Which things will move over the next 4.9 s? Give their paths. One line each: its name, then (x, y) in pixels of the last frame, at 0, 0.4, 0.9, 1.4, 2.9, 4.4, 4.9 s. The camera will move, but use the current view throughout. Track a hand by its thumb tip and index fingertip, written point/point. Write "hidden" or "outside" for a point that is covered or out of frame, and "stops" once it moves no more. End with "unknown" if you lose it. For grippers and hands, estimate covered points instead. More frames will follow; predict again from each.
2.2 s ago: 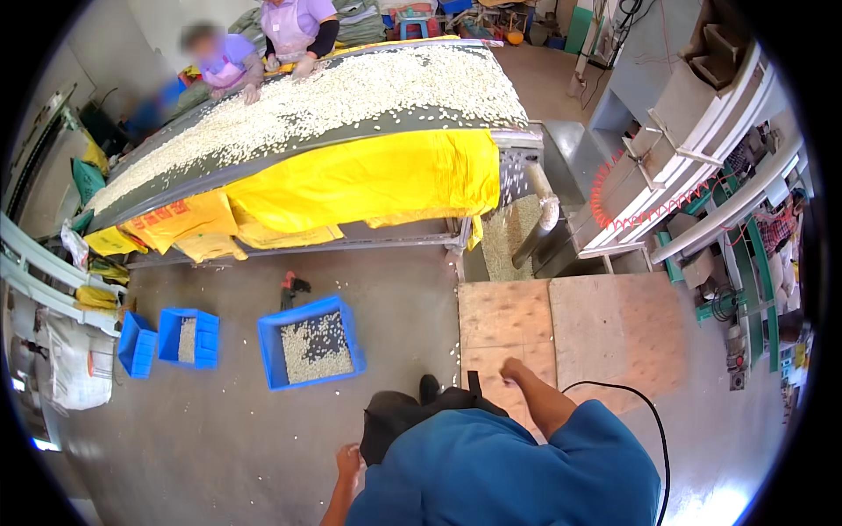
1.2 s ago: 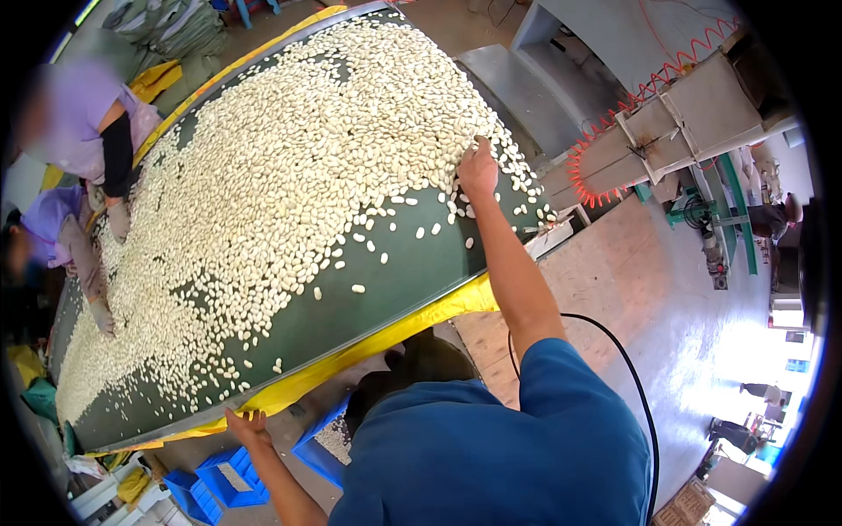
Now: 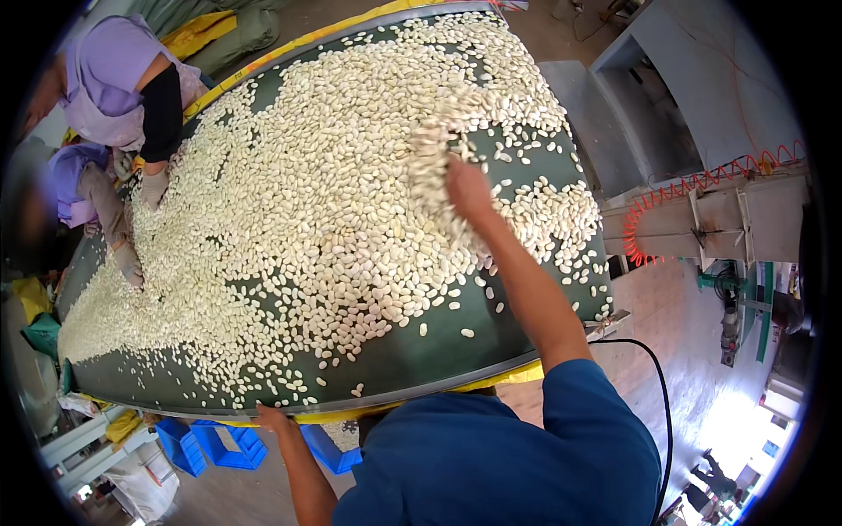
spread of white beans: (335, 204) (328, 197) (328, 197) (328, 197) (328, 197) (200, 258) (204, 270)
left hand: (256, 400)/(256, 401) (249, 403)/(249, 405) (241, 403)/(241, 408) (233, 404)/(234, 407) (215, 409)/(212, 411) (198, 408)/(197, 410) (195, 408)/(195, 413)
right hand: (458, 169)/(453, 158) (521, 142)/(511, 143) (435, 119)/(438, 117) (433, 124)/(434, 123) (338, 79)/(345, 77) (201, 202)/(196, 192) (276, 166)/(283, 165)

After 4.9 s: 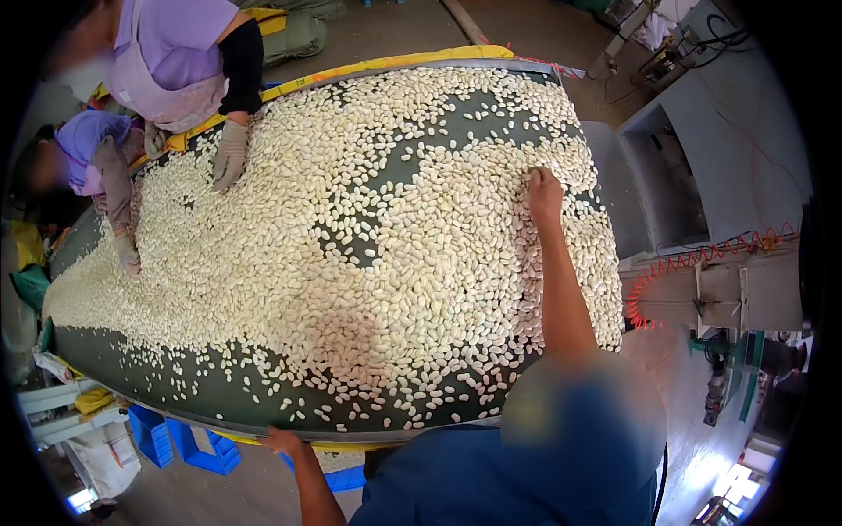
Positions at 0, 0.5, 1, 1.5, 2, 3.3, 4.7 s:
spread of white beans: (355, 250) (349, 241) (312, 251) (297, 257) (272, 255) stops
left hand: (267, 425)/(256, 429) (254, 426)/(244, 427) (244, 424)/(233, 422) (234, 424)/(224, 427) (223, 421)/(217, 424) (201, 417)/(195, 422) (187, 410)/(178, 416)
right hand: (525, 173)/(520, 173) (469, 156)/(461, 165) (332, 133)/(328, 117) (309, 249)/(303, 227) (454, 242)/(457, 228) (280, 217)/(288, 220) (344, 220)/(346, 234)

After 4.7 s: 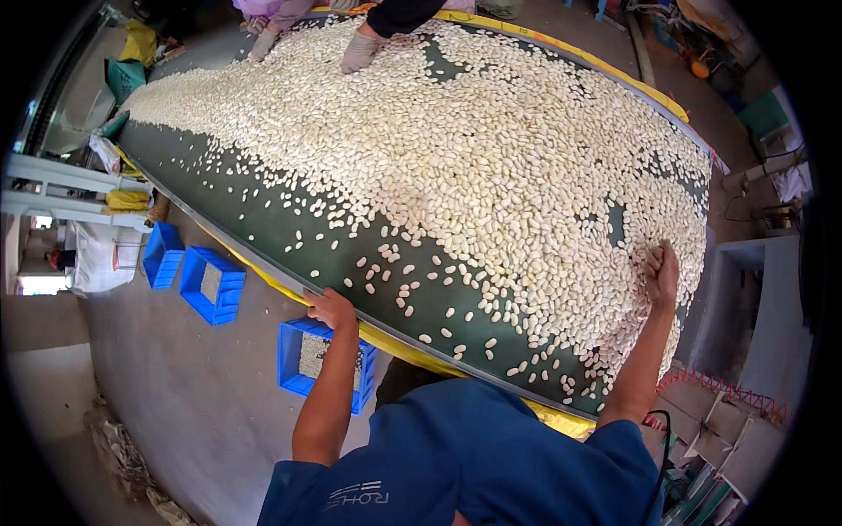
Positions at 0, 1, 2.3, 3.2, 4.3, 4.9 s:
spread of white beans: (441, 158) (441, 158) (461, 165) (432, 145) (415, 155) (403, 153)
left hand: (324, 290)/(301, 289) (308, 273)/(288, 273) (264, 252)/(254, 254) (250, 236)/(245, 237) (237, 228)/(231, 232) (230, 224)/(226, 227)
right hand: (665, 240)/(662, 251) (375, 159)/(383, 159) (546, 199)/(544, 197) (619, 209)/(614, 210) (498, 180)/(500, 177) (585, 159)/(590, 163)

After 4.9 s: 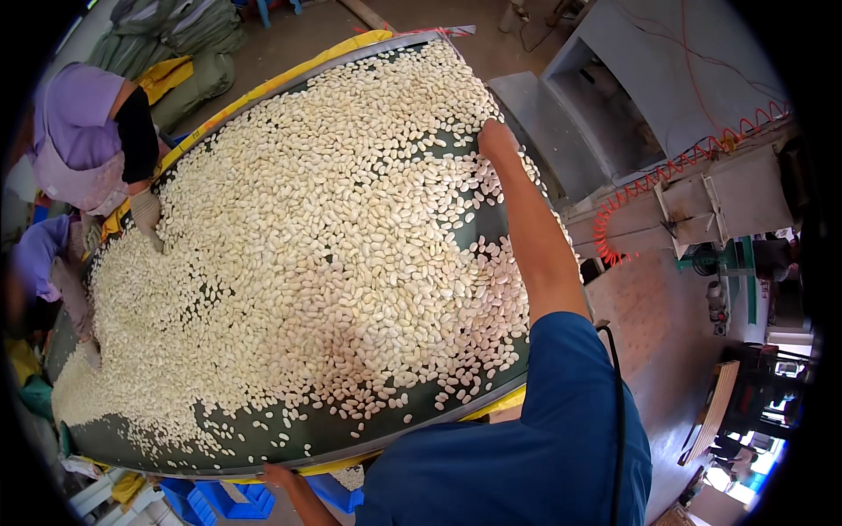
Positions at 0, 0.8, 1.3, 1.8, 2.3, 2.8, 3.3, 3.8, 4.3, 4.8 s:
spread of white beans: (316, 250) (316, 250) (316, 250) (316, 250) (241, 288) (218, 301) (159, 335) (159, 335) (159, 335) (175, 330)
handful of discolored beans: hidden hidden hidden hidden hidden hidden hidden hidden (217, 439) (200, 441)
left hand: (261, 459)/(256, 462) (243, 461)/(242, 465) (235, 467)/(234, 467) (234, 470)/(229, 474) (224, 469)/(221, 472) (217, 468)/(215, 472) (212, 470)/(210, 475) (185, 462)/(180, 458) (208, 421)/(208, 428) (188, 425)/(195, 421)
right hand: (485, 134)/(487, 134) (472, 122)/(468, 129) (461, 127)/(468, 125) (379, 119)/(375, 121) (218, 315)/(205, 313) (296, 255)/(294, 245) (204, 208)/(208, 202) (203, 293)/(205, 302) (248, 322)/(246, 313) (205, 372)/(199, 365)

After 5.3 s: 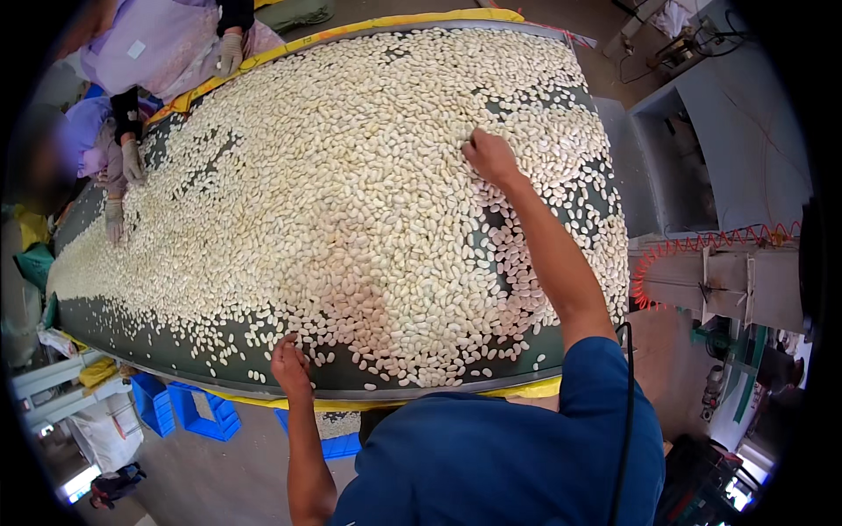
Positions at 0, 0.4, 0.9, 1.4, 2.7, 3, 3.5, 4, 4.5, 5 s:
spread of white beans: (349, 197) (349, 197) (306, 210) (283, 217) (283, 217) (262, 223) (240, 226) (228, 228) stops
left hand: (288, 343)/(295, 337) (252, 369)/(252, 362) (242, 359)/(245, 354) (234, 359)/(236, 354) (204, 359)/(207, 354) (199, 359)/(201, 354) (191, 354)/(195, 351) (185, 351)/(189, 347) (175, 349)/(179, 345) (168, 349)/(172, 345)
right hand: (470, 141)/(474, 143) (480, 94)/(475, 91) (289, 251)/(274, 240) (232, 146)/(236, 145) (382, 69)/(377, 69) (257, 118)/(265, 117) (227, 228)/(222, 207) (370, 216)/(377, 198) (310, 211)/(306, 209) (264, 154)/(274, 154)

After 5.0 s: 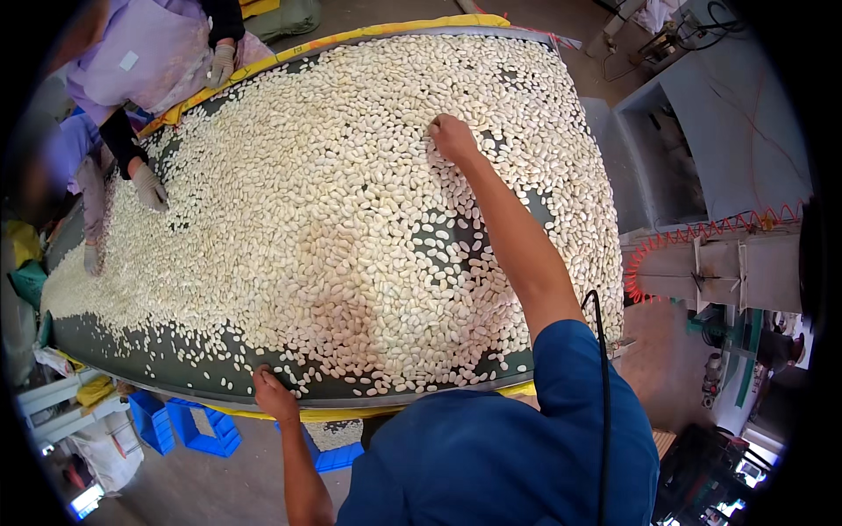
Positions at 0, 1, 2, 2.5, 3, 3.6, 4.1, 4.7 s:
spread of white beans: (342, 210) (342, 210) (285, 221) (260, 228) (241, 228) (224, 233) stops
left hand: (265, 372)/(266, 366) (242, 372)/(244, 367) (222, 376)/(224, 371) (209, 372)/(211, 367) (197, 369)/(200, 365) (185, 370)/(188, 365) (176, 366)/(179, 362) (172, 365)/(175, 361)
right hand: (432, 128)/(437, 131) (346, 141)/(347, 140) (235, 261)/(222, 251) (458, 188)/(464, 177) (283, 233)/(284, 240) (259, 187)/(263, 195) (464, 291)/(469, 285) (356, 125)/(364, 127)

